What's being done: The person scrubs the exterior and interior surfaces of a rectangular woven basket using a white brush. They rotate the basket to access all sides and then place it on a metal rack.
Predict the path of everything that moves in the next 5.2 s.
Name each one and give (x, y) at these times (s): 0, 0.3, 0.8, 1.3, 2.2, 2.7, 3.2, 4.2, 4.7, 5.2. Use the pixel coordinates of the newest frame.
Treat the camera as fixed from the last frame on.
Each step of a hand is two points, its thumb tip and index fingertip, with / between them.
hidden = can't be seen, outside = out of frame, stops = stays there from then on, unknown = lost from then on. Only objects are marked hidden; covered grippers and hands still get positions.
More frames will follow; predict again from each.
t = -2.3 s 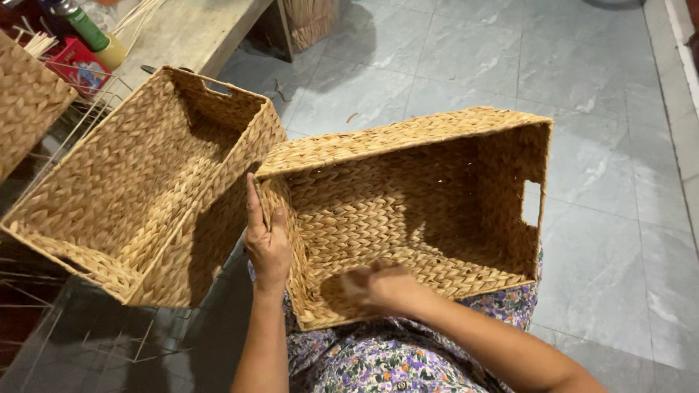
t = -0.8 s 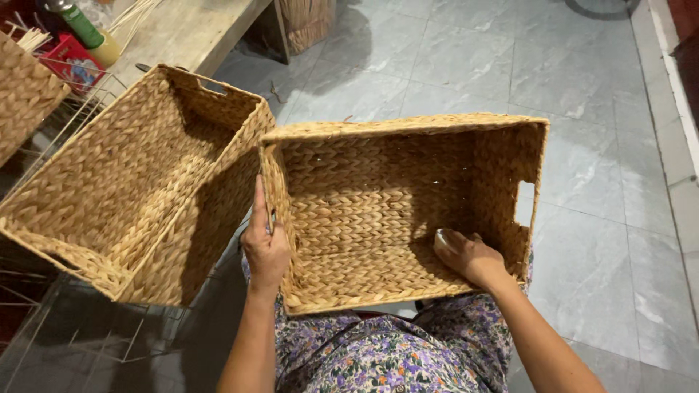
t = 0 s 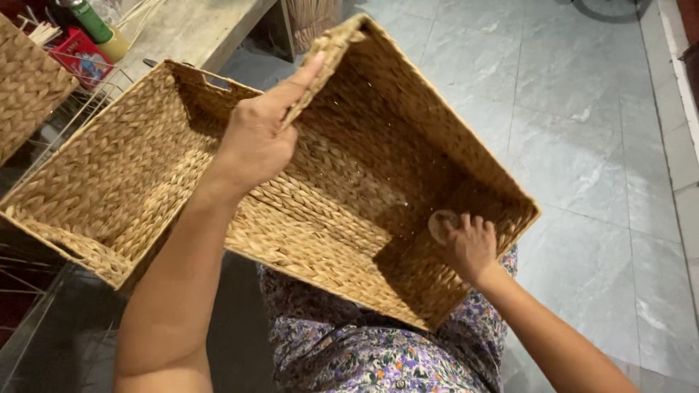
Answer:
rectangular woven basket: (371, 191) (381, 206) (373, 207) (370, 211) (368, 208) (367, 212) (369, 207) (403, 218) (412, 221) (405, 212)
white scrub brush: (443, 226) (421, 258) (452, 214) (444, 235) (439, 254) (421, 248) (435, 234) (474, 186) (313, 183) (469, 180)
left hand: (285, 126)/(314, 62) (300, 141)/(332, 89) (292, 146)/(323, 95) (291, 148)/(321, 97) (292, 150)/(322, 100) (293, 149)/(321, 102) (295, 148)/(312, 94) (278, 210)/(264, 172) (276, 218)/(267, 176) (280, 210)/(279, 161)
right hand: (440, 249)/(443, 219) (419, 277)/(419, 257) (445, 231)/(443, 217) (432, 251)/(442, 230) (445, 277)/(454, 262) (414, 253)/(419, 241) (423, 247)/(431, 233) (467, 189)/(477, 186) (318, 205)/(327, 183) (458, 202)/(463, 207)

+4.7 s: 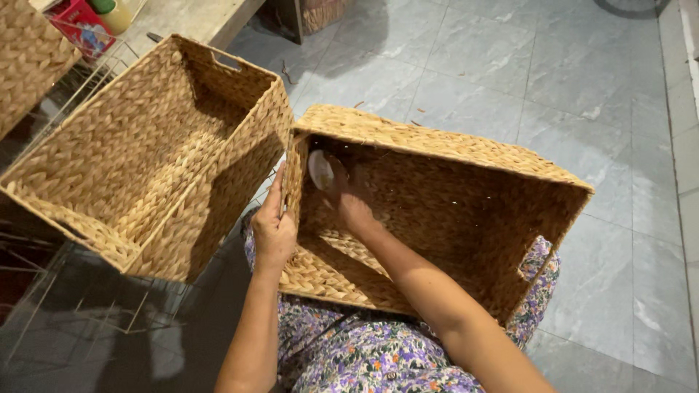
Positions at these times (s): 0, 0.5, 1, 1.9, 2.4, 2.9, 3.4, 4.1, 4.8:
rectangular woven basket: (426, 215) (419, 206) (419, 202) stops
white scrub brush: (322, 171) (479, 175) (362, 162) (340, 185) (468, 195) (356, 191) (366, 200) (414, 225) (408, 195)
left hand: (287, 206)/(279, 162) (290, 198)/(291, 147) (297, 178)/(293, 132) (303, 202)/(301, 147) (301, 202)/(298, 153) (304, 194)/(304, 143) (305, 200)/(305, 149) (300, 202)/(298, 151) (299, 200)/(296, 150)
right hand: (327, 193)/(337, 172) (467, 197)/(472, 202) (361, 178)/(369, 174) (335, 202)/(353, 164) (458, 208)/(493, 192) (363, 208)/(367, 176) (365, 206)/(380, 188) (414, 239)/(433, 216) (401, 208)/(419, 181)

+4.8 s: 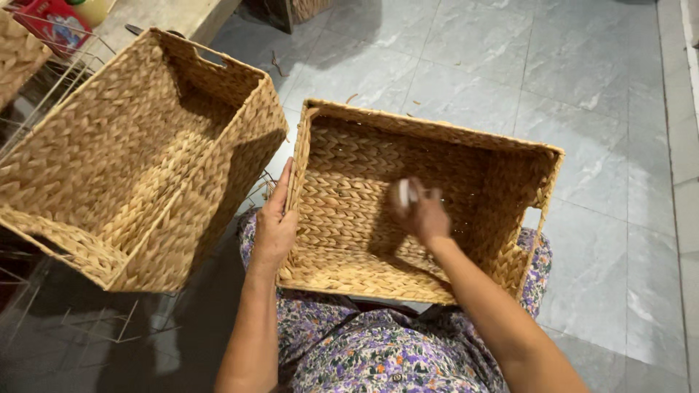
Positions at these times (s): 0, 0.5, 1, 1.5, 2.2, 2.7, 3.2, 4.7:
white scrub brush: (405, 195) (402, 182) (458, 179) (454, 179) (391, 163) (361, 158) (440, 176) (436, 225)
right hand: (398, 208)/(416, 181) (398, 193)/(416, 171) (442, 187)/(467, 183) (438, 183)/(457, 180) (384, 180)/(403, 170) (351, 171)/(360, 170) (425, 186)/(456, 178) (434, 231)/(442, 211)

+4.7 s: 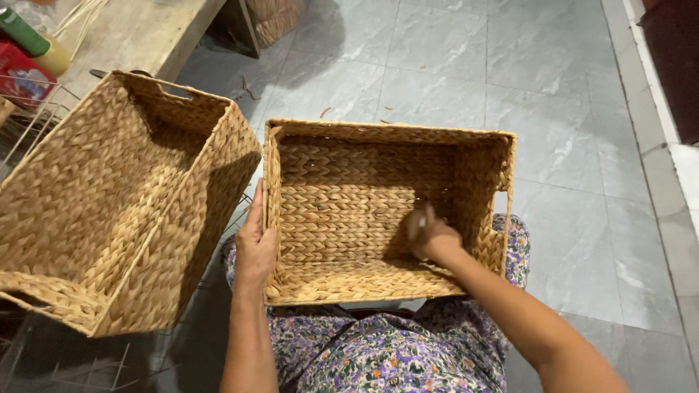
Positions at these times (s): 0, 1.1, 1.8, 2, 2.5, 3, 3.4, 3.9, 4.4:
white scrub brush: (418, 225) (373, 228) (417, 229) (348, 227) (407, 226) (295, 238) (384, 226) (295, 232) (303, 233)
right hand: (416, 232)/(422, 211) (376, 230)/(376, 216) (407, 238)/(428, 204) (344, 242)/(353, 211) (397, 232)/(405, 206) (298, 249)/(301, 213) (385, 230)/(381, 213) (296, 235)/(305, 208) (306, 242)/(308, 212)

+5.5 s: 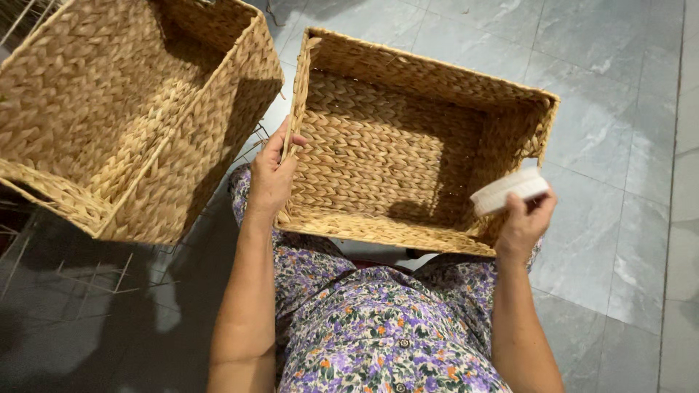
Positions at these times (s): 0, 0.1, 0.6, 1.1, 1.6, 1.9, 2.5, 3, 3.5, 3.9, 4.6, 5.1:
rectangular woven basket: (413, 147) (416, 148) (417, 148) (411, 147) (412, 148) (411, 146) (425, 140) (405, 99) (496, 177) (498, 164) (449, 160) (418, 76)
white scrub brush: (509, 191) (495, 189) (361, 63) (534, 129) (459, 123) (470, 179) (554, 184) (495, 175) hidden hidden hidden (434, 183)
left hand: (291, 160)/(297, 125) (292, 161)/(301, 133) (289, 166)/(295, 127) (292, 163)/(296, 123) (286, 167)/(297, 151) (288, 167)/(298, 150) (295, 167)/(305, 153) (367, 155)/(379, 158) (427, 257)/(451, 252) (431, 251)/(454, 241) (405, 224)/(405, 225) (406, 119)/(427, 123)
right hand: (508, 194)/(533, 179) (500, 191)/(518, 177) (359, 83)/(390, 40) (531, 119)/(574, 95) (456, 124)/(493, 84) (476, 178)/(505, 148) (592, 178)/(571, 152) (518, 163)/(497, 151) (488, 200)/(468, 193) (482, 203)/(463, 198) (463, 197)/(446, 194) (449, 168)/(435, 167)

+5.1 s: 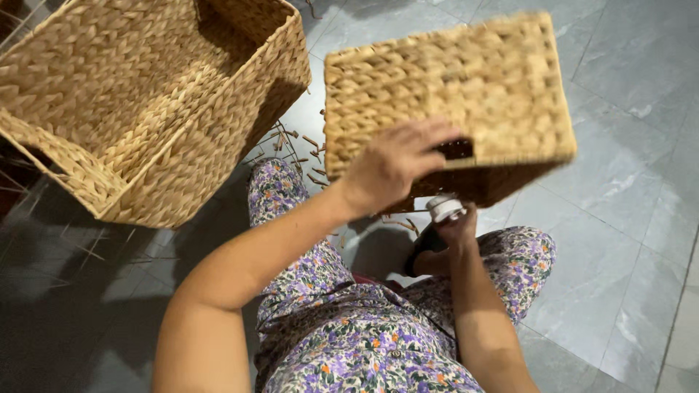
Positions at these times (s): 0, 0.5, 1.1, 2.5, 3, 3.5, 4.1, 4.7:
rectangular woven basket: (448, 111) (445, 57) (324, 2) (327, 44) stops
rectangular woven basket: (151, 98) (151, 98) (151, 98) (151, 98) (154, 107) (145, 118) (345, 153) (405, 198)
white scrub brush: (446, 209) (495, 180) (468, 164) (425, 166) (429, 181) (440, 202) (535, 244) (557, 295)
left hand: (428, 152)/(448, 160) outside outside (160, 70)/(139, 28) (79, 178)/(36, 152) (101, 195)/(25, 151) (164, 259)/(123, 174) (257, 180)/(263, 137)
right hand: (463, 196)/(450, 192) (516, 172)/(507, 170) (488, 152)/(478, 144) (442, 149)/(434, 143) (446, 165)/(438, 160) (458, 189)/(448, 181) (571, 240)/(546, 197) (594, 290)/(562, 250)

